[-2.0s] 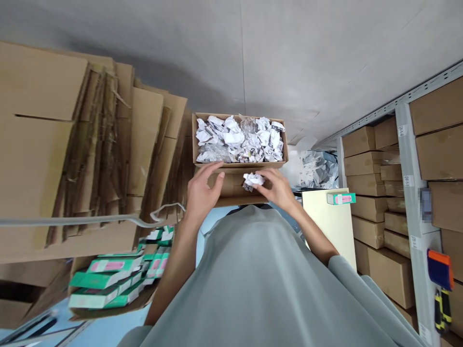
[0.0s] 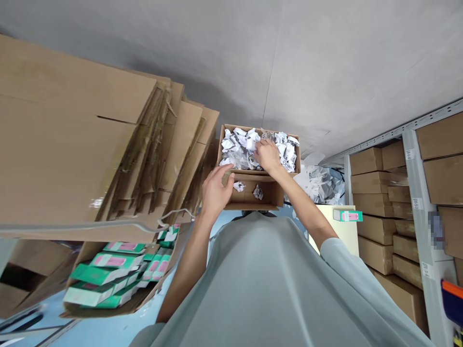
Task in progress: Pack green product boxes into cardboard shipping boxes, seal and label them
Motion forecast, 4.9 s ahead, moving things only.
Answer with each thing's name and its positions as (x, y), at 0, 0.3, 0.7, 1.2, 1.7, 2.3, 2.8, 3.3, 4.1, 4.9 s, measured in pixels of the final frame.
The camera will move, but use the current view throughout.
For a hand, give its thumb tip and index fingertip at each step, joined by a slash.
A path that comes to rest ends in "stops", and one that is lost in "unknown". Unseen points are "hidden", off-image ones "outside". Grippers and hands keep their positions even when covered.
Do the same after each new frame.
small cardboard shipping box: (253, 193) (253, 193) (253, 193) (251, 193) (319, 225) (344, 266) (355, 270) stops
green and pink product box: (348, 216) (348, 216) (348, 216) (348, 216) (348, 216) (348, 216) (348, 216) (351, 216) (385, 255) (343, 267)
crumpled white paper ball: (239, 186) (239, 186) (239, 186) (244, 190) (315, 218) (347, 254) (360, 255) (366, 259) (379, 266) hidden
crumpled white paper ball: (258, 151) (267, 160) (261, 191) (263, 195) (330, 232) (353, 276) (368, 274) (377, 279) (396, 290) hidden
left hand: (232, 174)/(235, 165) (231, 176)/(235, 168) (239, 186)/(243, 178) (226, 201)/(220, 187) (304, 218)/(301, 204) (345, 246)/(347, 239) (350, 229)/(352, 219) (341, 223)/(342, 211) (373, 248)/(384, 244) (343, 255)/(343, 257)
right hand: (256, 151)/(254, 151) (261, 157)/(259, 157) (265, 196)/(265, 192) (282, 201)/(281, 201) (344, 253)/(342, 253) (360, 309)/(356, 308) (385, 283)/(383, 281) (371, 226)/(371, 224) (402, 283)/(417, 278) (345, 285)/(348, 278)

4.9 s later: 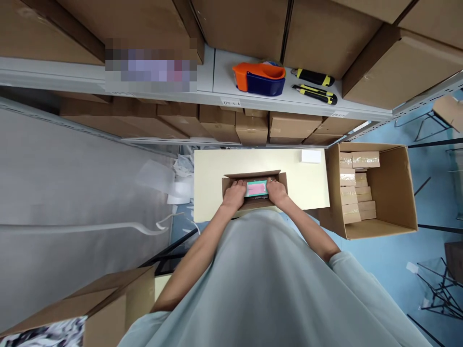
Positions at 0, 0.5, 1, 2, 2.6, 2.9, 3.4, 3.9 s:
small cardboard shipping box: (255, 190) (255, 191) (255, 191) outside outside outside outside outside
green and pink product box: (256, 189) (256, 194) (256, 194) outside outside outside outside outside
left hand: (239, 195)/(247, 185) (230, 190)/(231, 178) (221, 196)/(216, 185) outside outside outside outside outside
right hand: (271, 191)/(267, 183) (277, 188)/(276, 185) (283, 187)/(283, 191) (155, 322)/(165, 312) outside/(141, 337) outside outside outside

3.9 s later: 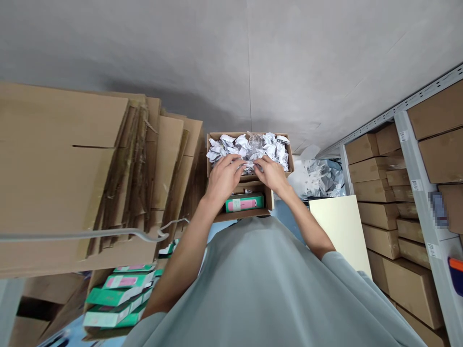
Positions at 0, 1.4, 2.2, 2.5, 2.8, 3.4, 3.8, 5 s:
small cardboard shipping box: (243, 201) (243, 201) (243, 201) (243, 201) (241, 203) (243, 206) (275, 220) (355, 261)
green and pink product box: (245, 203) (245, 203) hidden hidden hidden (252, 210) (287, 229) (360, 280)
crumpled white paper wad: (249, 167) (247, 205) hidden hidden hidden (250, 210) (282, 227) (358, 272)
crumpled clear plastic wrap: hidden (237, 168) (234, 203) (232, 202) (230, 205) (232, 210) (268, 223) (370, 269)
left hand: (243, 168)/(248, 165) (230, 167)/(233, 165) (229, 207)/(233, 197) (222, 206)/(223, 194) (212, 206)/(210, 193) (212, 211)/(211, 199) (249, 216)/(250, 203) (353, 241)/(352, 234)
right hand: (255, 168)/(252, 165) (244, 172)/(242, 165) (239, 207)/(235, 202) (240, 206)/(238, 199) (235, 209)/(237, 201) (274, 208)/(274, 210) (307, 235)/(304, 237) (367, 295)/(362, 294)

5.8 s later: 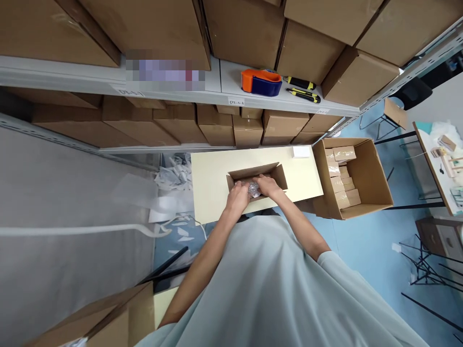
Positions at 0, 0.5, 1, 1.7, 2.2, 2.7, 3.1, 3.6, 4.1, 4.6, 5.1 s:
orange and blue tape dispenser: (261, 82) (261, 82) (261, 82) (261, 82) (261, 82) (261, 82) (261, 82) (261, 82) (261, 82) (255, 82) (258, 97)
crumpled clear plastic wrap: (253, 189) (260, 183) (262, 172) (262, 172) hidden hidden hidden hidden hidden hidden hidden
left hand: (249, 195)/(250, 187) (250, 194)/(254, 186) (238, 194)/(233, 188) (243, 188)/(228, 170) (238, 187)/(237, 185) (236, 184)/(233, 184) (239, 184)/(234, 184) (237, 184)/(234, 182) (243, 139)/(244, 139) (250, 89)/(255, 88) (257, 123)/(258, 121)
right hand: (260, 188)/(253, 182) (268, 184)/(264, 182) (281, 181)/(278, 179) (272, 182)/(272, 162) (276, 178)/(275, 176) (272, 176)/(273, 175) (272, 179)/(273, 176) (271, 180)/(271, 177) (270, 138)/(270, 135) (262, 93)/(261, 79) (264, 112)/(262, 103)

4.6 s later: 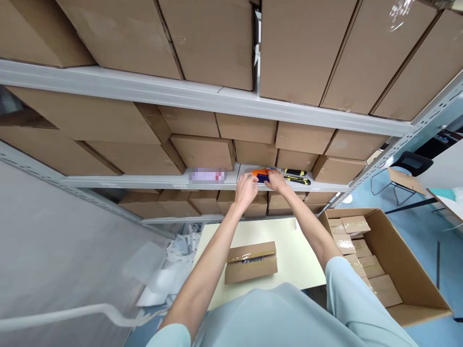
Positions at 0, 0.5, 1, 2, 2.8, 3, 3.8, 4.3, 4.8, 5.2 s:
orange and blue tape dispenser: (261, 175) (261, 186) (263, 244) (259, 270) (251, 279) (249, 281) (248, 285) (249, 282) (256, 259) (254, 257)
left hand: (254, 183)/(259, 182) (257, 206)/(259, 203) (260, 260)/(262, 258) (245, 272)/(248, 267) (233, 284)/(236, 280) (228, 286)/(233, 281) (226, 284)/(231, 287) (227, 276)/(228, 281) (227, 260)/(226, 265) (231, 260)/(229, 266)
right hand: (266, 181)/(266, 173) (265, 196)/(265, 189) (260, 256)/(260, 252) (259, 289)/(263, 284) (255, 298)/(262, 297) (254, 300)/(258, 298) (252, 307)/(259, 303) (246, 295)/(259, 291) (253, 267)/(269, 266) (247, 266)/(265, 260)

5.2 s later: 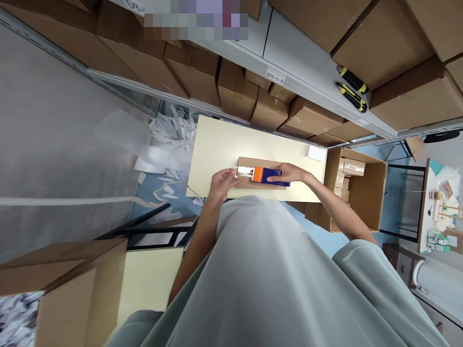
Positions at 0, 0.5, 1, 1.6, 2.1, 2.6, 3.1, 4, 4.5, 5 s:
small cardboard shipping box: (262, 173) (262, 173) (262, 173) (263, 174) (266, 174) (267, 174) (262, 173) (282, 175) (274, 177) (274, 177)
orange and blue tape dispenser: (270, 175) (262, 175) (261, 175) (261, 176) (263, 177) (308, 178) (311, 175) (306, 175) (325, 119) (314, 60)
left hand: (240, 169)/(235, 172) (231, 169)/(227, 171) (237, 167)/(235, 170) (255, 190)/(240, 163) (254, 191)/(249, 155) (251, 188)/(248, 156) (251, 187)/(245, 156) (303, 191)/(302, 167) (326, 153)/(332, 126) (308, 94)/(316, 71)
right hand: (263, 182)/(280, 181) (254, 183)/(272, 181) (253, 182)/(269, 181) (253, 183)/(270, 182) (255, 186)/(271, 184) (301, 185)/(312, 186) (306, 181)/(315, 182) (307, 179)/(310, 178) (327, 134)/(325, 126) (317, 73)/(316, 65)

